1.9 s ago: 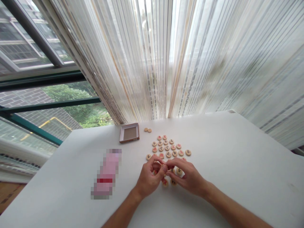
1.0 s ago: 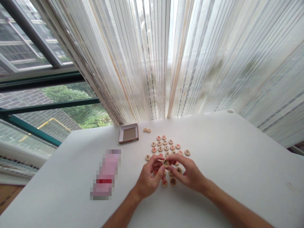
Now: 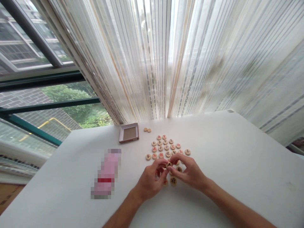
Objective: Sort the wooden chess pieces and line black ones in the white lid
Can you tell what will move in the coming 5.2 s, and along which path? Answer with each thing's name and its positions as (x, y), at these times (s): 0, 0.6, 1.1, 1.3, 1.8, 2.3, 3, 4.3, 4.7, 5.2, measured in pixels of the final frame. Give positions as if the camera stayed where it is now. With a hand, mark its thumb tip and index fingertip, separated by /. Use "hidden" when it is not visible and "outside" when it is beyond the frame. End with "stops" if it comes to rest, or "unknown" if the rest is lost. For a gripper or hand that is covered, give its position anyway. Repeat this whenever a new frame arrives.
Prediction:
round wooden chess piece with black character: (169, 165) (169, 164) (167, 163) (167, 164) (165, 165) (165, 165) (166, 161) (168, 164) (146, 146) (143, 146)
left hand: (169, 171)/(169, 163) (168, 170)/(168, 162) (166, 168)/(167, 161) (165, 166)/(166, 162) (167, 167)/(165, 163) (161, 161)/(164, 162) (166, 167)/(165, 159) (167, 169)/(168, 159) (146, 150)/(145, 144) (144, 150)/(144, 145)
right hand: (170, 167)/(171, 164) (173, 165)/(169, 163) (171, 168)/(168, 162) (170, 168)/(168, 163) (169, 170)/(167, 166) (169, 169)/(167, 165) (171, 166)/(167, 161) (171, 163)/(169, 162) (182, 148)/(180, 144) (186, 141)/(185, 139)

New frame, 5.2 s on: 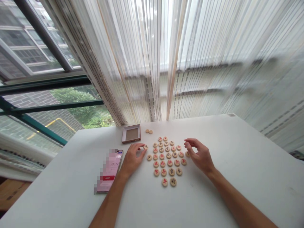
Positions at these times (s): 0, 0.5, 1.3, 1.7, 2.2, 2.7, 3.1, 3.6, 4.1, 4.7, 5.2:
round wooden chess piece with black character: (145, 147) (150, 164) stops
left hand: (146, 150)/(146, 146) (148, 167)/(149, 164) (150, 168)/(152, 163) (150, 169)/(151, 163) (150, 169)/(151, 164) (150, 170)/(151, 164) (153, 170)/(155, 163) (154, 170)/(157, 165) (146, 155)/(148, 154) (153, 169)/(157, 165) (155, 171)/(157, 165)
right hand: (186, 143)/(185, 141) (186, 143)/(185, 142) (170, 165)/(164, 159) (159, 181)/(154, 168) (160, 180)/(155, 168) (160, 180)/(154, 166) (166, 169)/(161, 159) (189, 140)/(186, 141) stops

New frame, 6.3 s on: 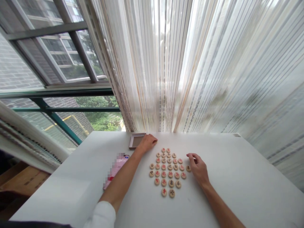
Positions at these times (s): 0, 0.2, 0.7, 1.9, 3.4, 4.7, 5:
round wooden chess piece with black character: (156, 142) (156, 142) (167, 169) (164, 173) (167, 177) stops
left hand: (158, 142)/(158, 138) (160, 144)/(161, 142) (167, 174)/(169, 169) (165, 177)/(164, 170) (168, 185)/(169, 177) (165, 177)/(165, 174) (166, 175)/(164, 176)
right hand: (190, 154)/(187, 155) (189, 155)/(187, 155) (171, 176)/(167, 171) (170, 178)/(165, 170) (168, 176)/(168, 179) (168, 178)/(166, 175) (167, 180)/(165, 178)

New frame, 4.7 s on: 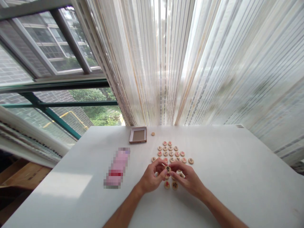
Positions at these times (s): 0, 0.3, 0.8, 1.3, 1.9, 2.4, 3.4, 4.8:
left hand: (168, 170)/(168, 167) (169, 169)/(167, 169) (166, 168)/(168, 166) (168, 172)/(168, 164) (170, 177)/(172, 169) (170, 177)/(173, 169) (168, 171)/(169, 167) (164, 165)/(166, 168)
right hand: (171, 172)/(168, 168) (170, 174)/(167, 171) (171, 171)/(168, 167) (173, 168)/(170, 165) (173, 172)/(174, 174) (174, 169)/(175, 172) (172, 174)/(170, 169) (172, 175)/(169, 170)

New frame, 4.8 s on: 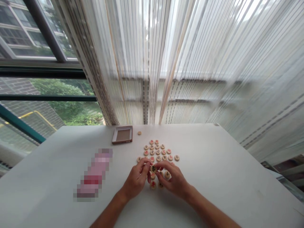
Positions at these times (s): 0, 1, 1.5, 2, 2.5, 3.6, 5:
round wooden chess piece with black character: (154, 168) (145, 158) (138, 151) (139, 152) stops
round wooden chess piece with black character: (140, 133) (140, 133) (140, 133) (140, 133) (140, 133) (155, 161) (148, 161)
left hand: (150, 163)/(152, 167) (146, 162)/(144, 156) (139, 149)/(138, 149) (141, 151)/(139, 150) (139, 144)/(139, 144) (157, 159)/(158, 157) (150, 166)/(151, 157)
right hand: (158, 174)/(155, 169) (167, 159)/(165, 158) (184, 141)/(184, 142) (182, 142)/(182, 143) (182, 142)/(182, 143) (165, 165)/(161, 157) (163, 166)/(159, 161)

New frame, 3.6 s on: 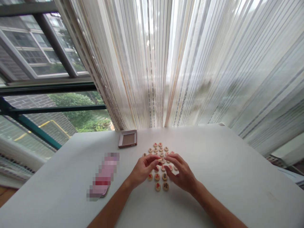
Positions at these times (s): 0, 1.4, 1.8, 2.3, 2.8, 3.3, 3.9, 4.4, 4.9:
round wooden chess piece with black character: (158, 162) (151, 163) (158, 171) (160, 168) (160, 167) (160, 168) (161, 171) (161, 170) (160, 168)
left hand: (160, 161)/(162, 159) (154, 167)/(154, 159) (160, 176)/(162, 167) (160, 174)/(161, 165) (160, 174)/(162, 164) (160, 173)/(160, 166) (161, 177)/(163, 170) (161, 175)/(161, 167) (159, 172)/(159, 166)
right hand: (168, 166)/(164, 159) (166, 167)/(162, 163) (163, 172)/(161, 170) (164, 171)/(162, 169) (163, 172)/(162, 168) (164, 171)/(161, 168) (162, 170)/(164, 171) (164, 169)/(162, 168) (162, 172)/(160, 167)

